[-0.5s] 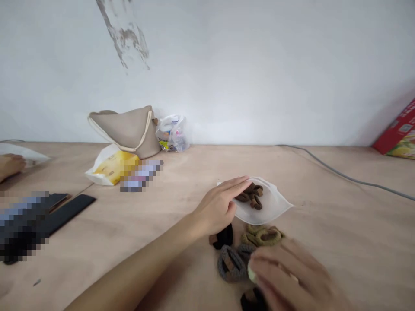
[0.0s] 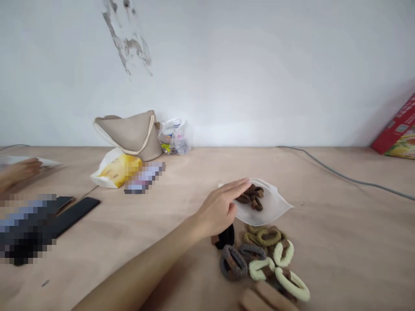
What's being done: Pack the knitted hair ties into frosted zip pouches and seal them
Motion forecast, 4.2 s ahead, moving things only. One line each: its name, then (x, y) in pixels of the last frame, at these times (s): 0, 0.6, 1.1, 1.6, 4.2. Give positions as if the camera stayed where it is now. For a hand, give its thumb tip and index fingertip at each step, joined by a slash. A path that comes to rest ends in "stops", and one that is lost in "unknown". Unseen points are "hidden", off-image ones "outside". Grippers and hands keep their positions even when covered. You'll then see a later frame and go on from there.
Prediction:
frosted zip pouch: (263, 203) (261, 198) (260, 197) (250, 195) (252, 200)
black knitted hair tie: (256, 244) (256, 203) (249, 200) hidden hidden
black knitted hair tie: (228, 236) (228, 236) (224, 230) (248, 192) hidden
cream knitted hair tie: (292, 283) (292, 283) (292, 283) (292, 283) (274, 223)
left hand: (230, 204)/(253, 184) (229, 202)/(253, 182) (226, 198)/(248, 177) (222, 194)/(244, 173) (223, 198)/(247, 177)

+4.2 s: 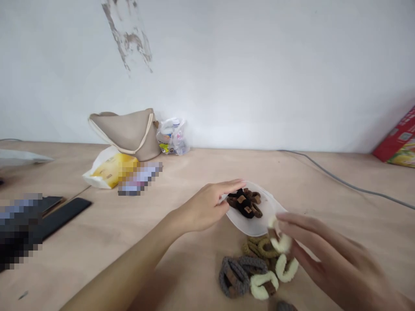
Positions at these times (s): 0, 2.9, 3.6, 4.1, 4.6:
frosted zip pouch: (255, 208) (263, 214) (263, 216) (263, 216) (259, 220)
gray knitted hair tie: (284, 307) hidden hidden (269, 219) (269, 219)
left hand: (223, 205)/(250, 183) (242, 203)/(248, 195) (243, 202)/(245, 204) (243, 203)/(244, 206) (241, 198)/(241, 204)

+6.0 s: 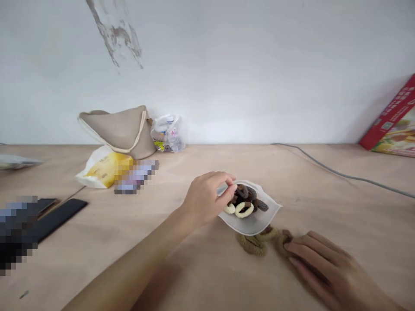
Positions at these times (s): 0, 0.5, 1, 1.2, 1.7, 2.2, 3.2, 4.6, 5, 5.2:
frosted zip pouch: (250, 208) (251, 209) (249, 208) (251, 209) (248, 210) (249, 202) (256, 198) (254, 201) (256, 222) (259, 222)
olive knitted hair tie: (284, 242) (235, 202) (235, 202) (235, 202) hidden hidden hidden hidden hidden hidden
olive knitted hair tie: (267, 234) (266, 233) (266, 232) (253, 198) hidden hidden hidden hidden hidden hidden
olive knitted hair tie: (254, 244) (254, 244) (254, 244) (249, 250) (249, 204) (252, 214) hidden hidden hidden hidden
olive knitted hair tie: (247, 246) (247, 246) (247, 246) (247, 246) (247, 246) (247, 246) (248, 227) hidden hidden hidden
left hand: (233, 187)/(234, 192) (233, 187)/(234, 192) (231, 186)/(233, 192) (231, 186)/(233, 193) (232, 186)/(234, 192) (229, 177)/(233, 186) (222, 187)/(225, 196) (213, 195)/(211, 191) (219, 197)/(214, 198) (223, 199)/(218, 202)
right hand: (298, 264)/(286, 255) (278, 241)/(261, 238) (297, 261)/(274, 256) (270, 260)/(253, 252) (280, 239)/(261, 233) (288, 203)/(281, 203) (256, 241)/(255, 245) (299, 187)/(298, 190) (286, 189)/(285, 200) (290, 184)/(290, 196)

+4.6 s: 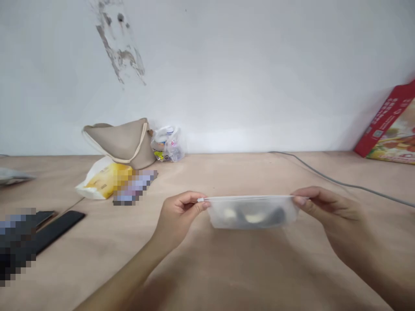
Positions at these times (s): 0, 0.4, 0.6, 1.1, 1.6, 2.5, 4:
frosted zip pouch: (250, 212) (254, 233) (257, 232) (241, 230) (249, 246) (235, 235) (235, 243)
left hand: (211, 205)/(209, 202) (216, 208)/(212, 208) (220, 209)/(215, 212) (205, 199)/(204, 209) (211, 210)/(210, 216) (244, 245)/(238, 207) unknown
right hand: (294, 197)/(294, 200) (283, 198)/(283, 210) (287, 193)/(287, 205) (292, 201)/(292, 203) (231, 203)/(225, 212) (235, 254)/(226, 214) (248, 272)/(255, 218)

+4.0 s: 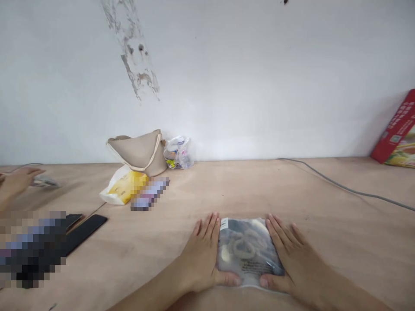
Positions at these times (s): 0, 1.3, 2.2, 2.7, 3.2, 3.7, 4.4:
frosted zip pouch: (246, 251) (247, 245) (258, 241) (261, 229) (264, 231) (251, 190) (244, 189)
right hand: (260, 281)/(266, 226) (300, 257)/(283, 245) unknown

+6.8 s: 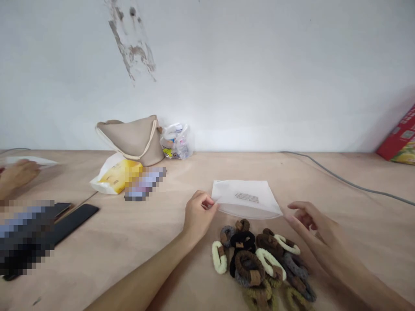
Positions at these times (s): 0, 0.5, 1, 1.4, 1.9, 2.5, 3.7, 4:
frosted zip pouch: (246, 199) (249, 200) (251, 201) (261, 203) (255, 188) (263, 197) (263, 201) (263, 201)
dark brown knitted hair tie: (268, 243) (268, 243) (268, 243) (268, 243) (268, 243) (269, 243) (274, 232) (272, 238)
left hand: (216, 205)/(212, 211) (222, 210)/(214, 217) (221, 207)/(226, 214) (229, 199)/(246, 186) (224, 191)/(238, 175) (230, 196)/(246, 187) (235, 206)/(251, 196) (234, 206)/(250, 195)

